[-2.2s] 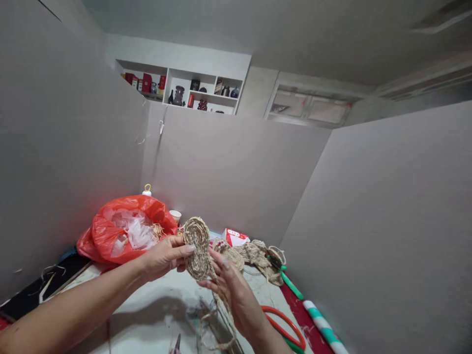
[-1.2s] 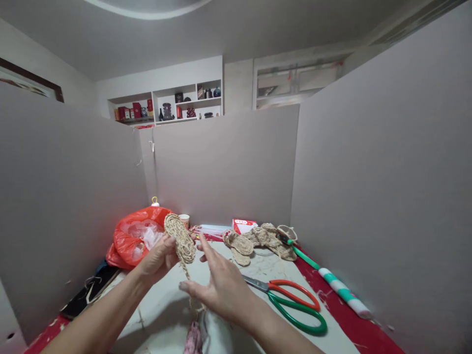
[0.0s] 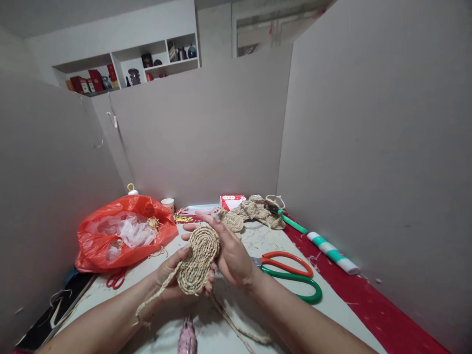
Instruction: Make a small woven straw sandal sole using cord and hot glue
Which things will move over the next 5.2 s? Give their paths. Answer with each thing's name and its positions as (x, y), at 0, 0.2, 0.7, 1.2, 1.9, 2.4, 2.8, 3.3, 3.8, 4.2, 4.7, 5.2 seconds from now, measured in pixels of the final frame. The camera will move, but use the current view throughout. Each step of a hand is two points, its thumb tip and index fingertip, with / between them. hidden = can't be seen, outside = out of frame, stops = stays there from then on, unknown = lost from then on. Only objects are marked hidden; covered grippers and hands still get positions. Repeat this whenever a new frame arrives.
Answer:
woven straw sole with trailing cord: (198, 260) (191, 256) (189, 252) (188, 246) (188, 250) (186, 251) (185, 252) (185, 252) (186, 254) (187, 254) (187, 255) (187, 259)
left hand: (189, 247)/(209, 259) (185, 244)/(204, 260) (179, 242)/(201, 258) (176, 240)/(199, 255) (185, 238)/(191, 234) (184, 240)/(184, 236) (189, 246)/(187, 241) (189, 244)/(187, 240) (189, 246)/(189, 242) stops
right hand: (209, 217)/(195, 213) (198, 231)/(189, 225) (205, 227)/(193, 221) (194, 239)/(192, 244) (196, 242)/(194, 243) (191, 250)/(191, 249) (193, 252)/(193, 250) stops

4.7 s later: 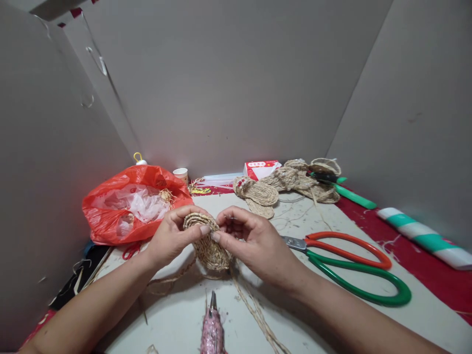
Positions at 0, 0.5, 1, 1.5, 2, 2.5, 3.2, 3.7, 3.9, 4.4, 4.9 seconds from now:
woven straw sole with trailing cord: (207, 242) (207, 247) (206, 244) (204, 240) (204, 230) (199, 230) (201, 232) (201, 236) (201, 237) (201, 238) (208, 231)
left hand: (211, 228)/(210, 223) (212, 230)/(211, 227) (207, 225)/(206, 222) (206, 222)/(206, 220) (177, 197)/(190, 204) (183, 200)/(189, 210) (188, 208)/(189, 228) (201, 217)/(207, 221) (204, 221)/(207, 224) (198, 216)/(206, 224) (210, 227)/(210, 238)
right hand: (216, 234)/(218, 233) (215, 237)/(219, 237) (214, 237)/(218, 220) (212, 237)/(210, 227) (212, 229)/(206, 227) (214, 226)/(209, 222) (216, 229)/(220, 230) (217, 231)/(217, 230) (214, 231)/(213, 228) (214, 229)/(219, 237) (218, 224)/(220, 226)

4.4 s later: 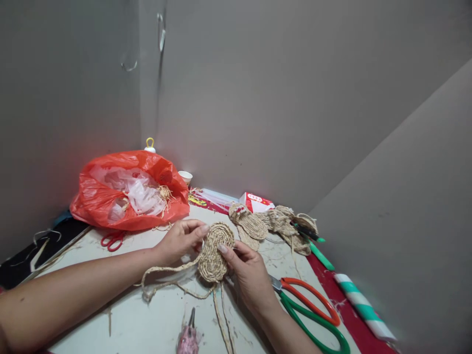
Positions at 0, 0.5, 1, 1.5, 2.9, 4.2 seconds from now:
woven straw sole with trailing cord: (215, 253) (227, 249) (226, 241) (221, 248) stops
left hand: (210, 228)/(210, 236) (221, 243)/(211, 252) (218, 235)/(206, 244) (207, 212)/(208, 203) (224, 275)/(204, 280) (213, 249)/(232, 247)
right hand: (221, 245)/(222, 254) (229, 243)/(227, 244) (257, 231)/(244, 231) (258, 234)/(217, 233) (226, 267)/(236, 297) (306, 268)/(216, 246)

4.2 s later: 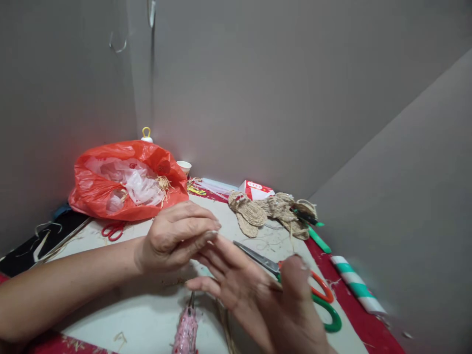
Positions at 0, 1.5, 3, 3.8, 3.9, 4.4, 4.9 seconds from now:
woven straw sole with trailing cord: (216, 234) (216, 234) (216, 234) (206, 238) (204, 235) (227, 226) (235, 211)
left hand: (208, 235)/(226, 232) (231, 237)/(220, 242) (189, 188)/(188, 200) (205, 224)/(206, 214) (204, 222)/(205, 210) (201, 210)/(202, 206) (214, 234)/(218, 217)
right hand: (300, 249)/(209, 231) (226, 234)/(219, 216) (224, 257)/(234, 230) (220, 234)/(228, 214) (224, 229)/(232, 212) (243, 216)/(244, 216) (255, 216)/(259, 213)

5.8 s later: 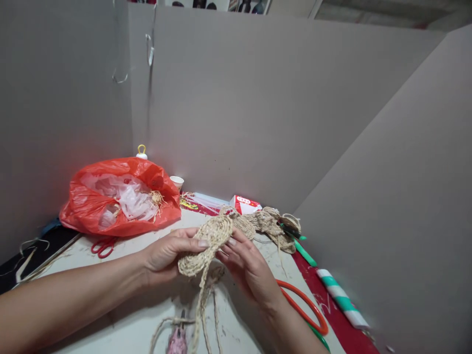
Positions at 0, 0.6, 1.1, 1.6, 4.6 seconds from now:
woven straw sole with trailing cord: (206, 246) (197, 226) (198, 229) (184, 210) (199, 243)
left hand: (212, 249)/(222, 237) (206, 233)/(202, 236) (200, 240)/(204, 235) (192, 224)/(199, 219) (207, 238)/(204, 248)
right hand: (227, 236)/(221, 226) (207, 253)/(207, 258) (209, 254)/(208, 258) (205, 277)/(199, 247) unknown

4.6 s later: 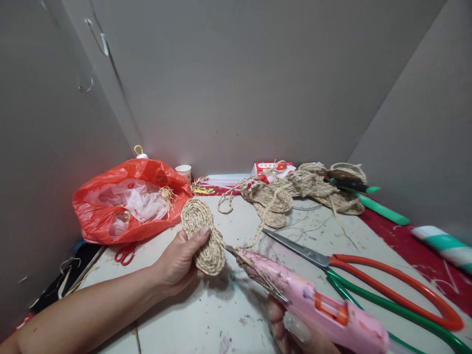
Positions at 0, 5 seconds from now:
left hand: (211, 228)/(214, 241) (211, 225)/(211, 222)

